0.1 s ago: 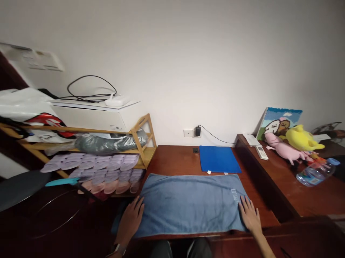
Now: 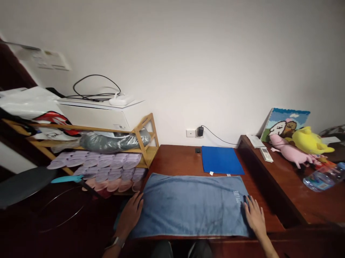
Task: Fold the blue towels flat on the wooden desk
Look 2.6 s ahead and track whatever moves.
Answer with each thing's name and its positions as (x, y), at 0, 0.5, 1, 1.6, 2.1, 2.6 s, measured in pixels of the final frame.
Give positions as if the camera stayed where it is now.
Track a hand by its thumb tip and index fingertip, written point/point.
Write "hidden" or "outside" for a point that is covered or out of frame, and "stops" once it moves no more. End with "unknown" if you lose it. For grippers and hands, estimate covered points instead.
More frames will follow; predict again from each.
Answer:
left hand: (142, 201)/(144, 193) (158, 182)/(159, 175) (157, 180)/(158, 173) (155, 188)/(155, 179) (155, 186)/(154, 177) (156, 169)/(156, 168)
right hand: (244, 204)/(246, 197) (232, 184)/(233, 177) (233, 183)/(235, 178) (224, 187)/(226, 180) (237, 186)/(240, 181) unknown

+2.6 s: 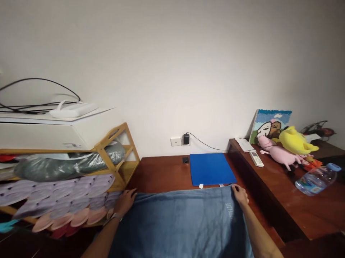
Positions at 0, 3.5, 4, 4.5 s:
gray-blue towel with white lettering: (182, 224) outside outside outside
left hand: (135, 191)/(136, 189) outside unknown

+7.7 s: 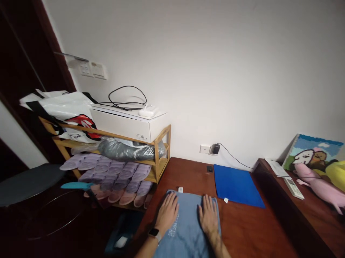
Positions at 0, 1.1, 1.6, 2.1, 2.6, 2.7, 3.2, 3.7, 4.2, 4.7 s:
left hand: (178, 203)/(179, 194) (178, 201)/(179, 190) (178, 210)/(180, 198) (166, 227)/(168, 212) (165, 244)/(168, 226) (164, 244)/(167, 226) (171, 239)/(174, 223) (172, 231)/(175, 215) (167, 220)/(169, 207) (179, 241)/(183, 222)
right hand: (199, 206)/(203, 196) (199, 204)/(203, 194) (203, 210)/(206, 200) (210, 223)/(215, 212) (207, 249)/(212, 233) (213, 248)/(219, 234) (181, 247)/(184, 230) (205, 232)/(210, 219) (209, 225)/(213, 214) (187, 241)/(189, 225)

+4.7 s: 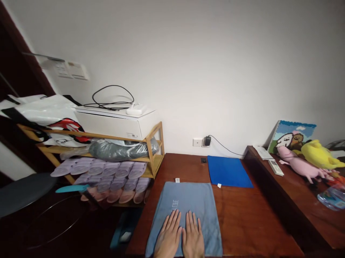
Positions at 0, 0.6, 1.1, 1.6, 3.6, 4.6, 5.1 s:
gray-blue towel with white lettering: (185, 215) (185, 215) (185, 215) (185, 209) (231, 163) (229, 172) (230, 173)
bright blue towel: (229, 171) (229, 171) (229, 171) (229, 171) (229, 171) (229, 171) (211, 168)
left hand: (178, 227)/(181, 211) (176, 222)/(177, 206) (162, 216)/(163, 204) (165, 185)/(166, 183) (215, 173)/(215, 173) (206, 189)/(210, 186) (192, 198)/(193, 189)
right hand: (185, 226)/(187, 212) (196, 223)/(200, 209) (210, 216)/(211, 206) (211, 186)/(208, 182) (257, 176)/(255, 175) (251, 187)/(252, 184) (225, 182)/(226, 176)

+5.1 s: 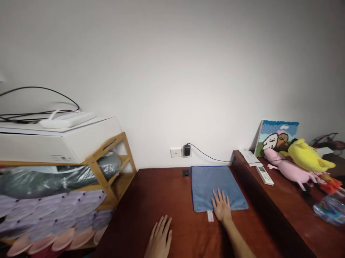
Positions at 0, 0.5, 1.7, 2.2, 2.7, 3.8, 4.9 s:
gray-blue towel with white lettering: (217, 187) (217, 203) hidden (234, 249) (216, 238) (181, 257) (181, 257)
bright blue towel: (192, 186) (187, 200) hidden (236, 210) (212, 197) (184, 206) (184, 206)
left hand: (169, 231)/(171, 217) (169, 229)/(172, 216) outside outside outside (165, 225)/(168, 210) (166, 222)/(165, 209)
right hand: (213, 199)/(213, 190) (214, 219)/(214, 207) unknown

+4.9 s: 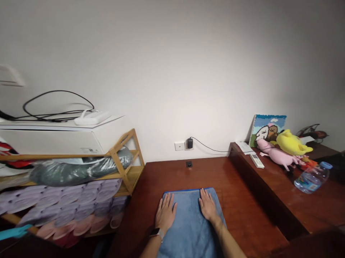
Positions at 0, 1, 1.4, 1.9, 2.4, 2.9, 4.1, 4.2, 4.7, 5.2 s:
left hand: (174, 204)/(172, 195) (179, 201)/(179, 192) (206, 218)/(204, 205) (200, 228)/(200, 212) (161, 241)/(158, 227) (170, 240)/(169, 224) (160, 239)/(164, 223) stops
right hand: (201, 198)/(202, 189) (209, 198)/(210, 190) (213, 202)/(213, 193) (216, 203)/(215, 193) (214, 211)/(212, 201) (203, 233)/(204, 217) (185, 230)/(189, 215) (171, 245)/(172, 225) (185, 221)/(193, 209) (205, 210)/(209, 200)

